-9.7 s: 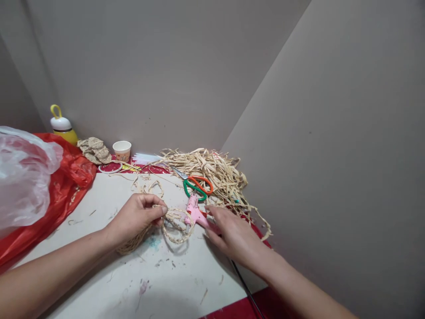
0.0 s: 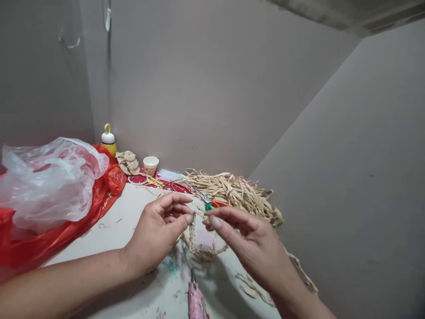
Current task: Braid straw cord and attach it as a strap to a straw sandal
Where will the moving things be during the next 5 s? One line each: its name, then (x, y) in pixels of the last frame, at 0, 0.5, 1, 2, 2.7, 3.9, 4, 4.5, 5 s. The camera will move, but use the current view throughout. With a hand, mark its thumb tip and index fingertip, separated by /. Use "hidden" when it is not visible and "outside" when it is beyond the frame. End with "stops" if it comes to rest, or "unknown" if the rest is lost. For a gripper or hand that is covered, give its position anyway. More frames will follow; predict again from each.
braided straw cord: (196, 222) (194, 226) (193, 227) (193, 233) (194, 230) (205, 229) (206, 229) (208, 235) (205, 238)
left hand: (194, 216)/(192, 202) (195, 216)/(193, 204) (195, 218)/(192, 206) (195, 218)/(192, 209) (195, 217)/(190, 205) (195, 231)/(202, 222) (196, 233)/(202, 224) (200, 236)/(208, 241) (202, 240)/(213, 241)
right hand: (209, 218)/(205, 222) (200, 221)/(202, 239) (198, 221)/(209, 242) (194, 226)/(209, 245) (199, 227)/(197, 235) (212, 236)/(210, 228) (214, 236)/(211, 229) (213, 241)/(208, 235) (206, 237)/(204, 237)

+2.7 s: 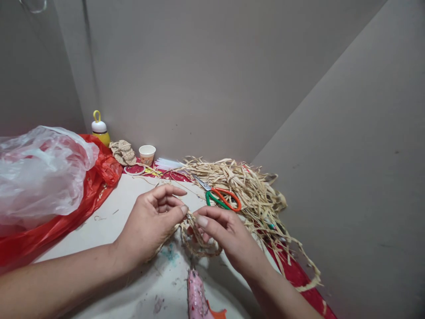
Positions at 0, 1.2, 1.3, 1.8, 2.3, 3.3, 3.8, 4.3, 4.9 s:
braided straw cord: (189, 222) (201, 220) (202, 220) (204, 227) (201, 230) (207, 218) (208, 218) (203, 216) (201, 209)
left hand: (190, 207)/(185, 195) (189, 224)/(197, 213) (190, 225)/(197, 215) (194, 229)/(203, 233) (197, 233)/(210, 234) (193, 217)/(197, 217) (190, 220)/(199, 214) (189, 218)/(186, 216) (197, 215)/(193, 205)
right hand: (194, 218)/(193, 226) (208, 228)/(206, 219) (210, 229)/(208, 220) (209, 234)/(204, 227) (202, 229)/(200, 228) (210, 235)/(200, 216) (218, 233)/(205, 220) (217, 234)/(205, 216) (214, 219)/(203, 213)

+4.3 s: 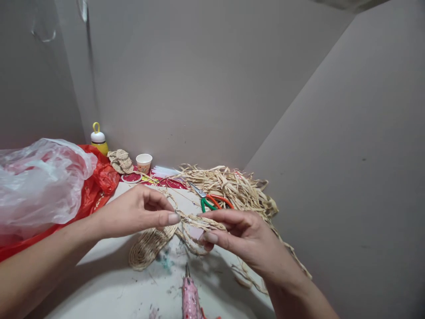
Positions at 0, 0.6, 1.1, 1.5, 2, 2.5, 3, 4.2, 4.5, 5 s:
braided straw cord: (195, 221) (192, 214) (188, 216) (189, 220) (188, 222) (189, 224) (187, 216) (190, 222) (189, 223) (188, 220)
left hand: (180, 222)/(179, 222) (188, 219)/(185, 211) (190, 221)/(186, 218) (192, 225)/(186, 222) (196, 228)/(188, 224) (194, 220)/(185, 228) (183, 208)/(178, 217) (190, 223)/(187, 213) (191, 229)/(188, 222) (187, 222)/(185, 222)
right hand: (206, 237)/(197, 221) (204, 223)/(195, 218) (200, 220)/(192, 223) (198, 217)/(202, 234) (194, 220)/(201, 240) (189, 222)/(202, 242) (192, 232)/(197, 209) (197, 231)/(192, 225) (194, 238)/(191, 223) (201, 226)/(197, 226)

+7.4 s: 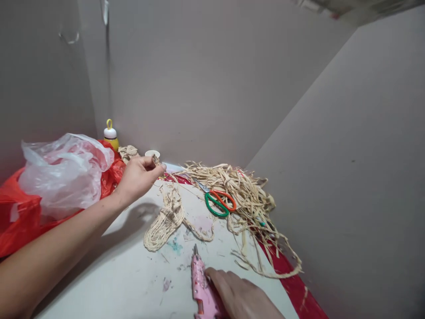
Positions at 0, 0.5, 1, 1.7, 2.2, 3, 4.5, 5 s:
pink hot glue gun: (203, 288) hidden hidden (219, 217) (222, 215) (224, 215) (222, 226) (179, 268)
braided straw cord: (170, 177) (171, 183) (176, 185) (182, 190) (182, 187) (183, 187) (174, 175) (177, 175)
left hand: (167, 168)/(161, 178) (175, 177)/(170, 184) (183, 186)/(175, 193) (184, 187)/(183, 196) (188, 188)/(184, 200) (188, 186)/(187, 184) (179, 174)/(169, 159) (184, 180)/(176, 160)

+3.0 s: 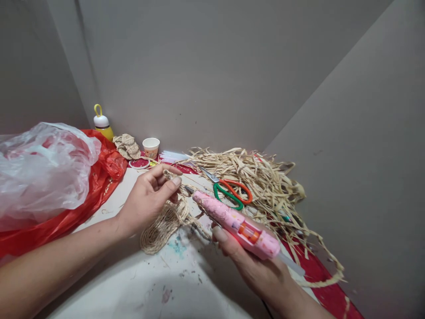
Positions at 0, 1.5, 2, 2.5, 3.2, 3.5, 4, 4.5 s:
pink hot glue gun: (234, 224) (231, 241) (173, 288) (181, 304) stops
braided straw cord: (177, 182) (164, 166) (165, 167) (193, 206) (194, 211) (196, 213) (200, 230) (206, 225)
left hand: (183, 180)/(182, 178) (170, 165)/(158, 146) (175, 173)/(165, 146) (198, 210)/(192, 180) (203, 210)/(194, 199) (205, 213)/(194, 208) (199, 233)/(201, 219) (205, 234)/(201, 213)
right hand: (214, 230)/(203, 210) (210, 246)/(217, 254) (204, 295)/(203, 281) (213, 228)/(211, 218) (210, 232)/(205, 225) (212, 229)/(210, 225) (210, 235)/(207, 239) (212, 235)/(207, 220)

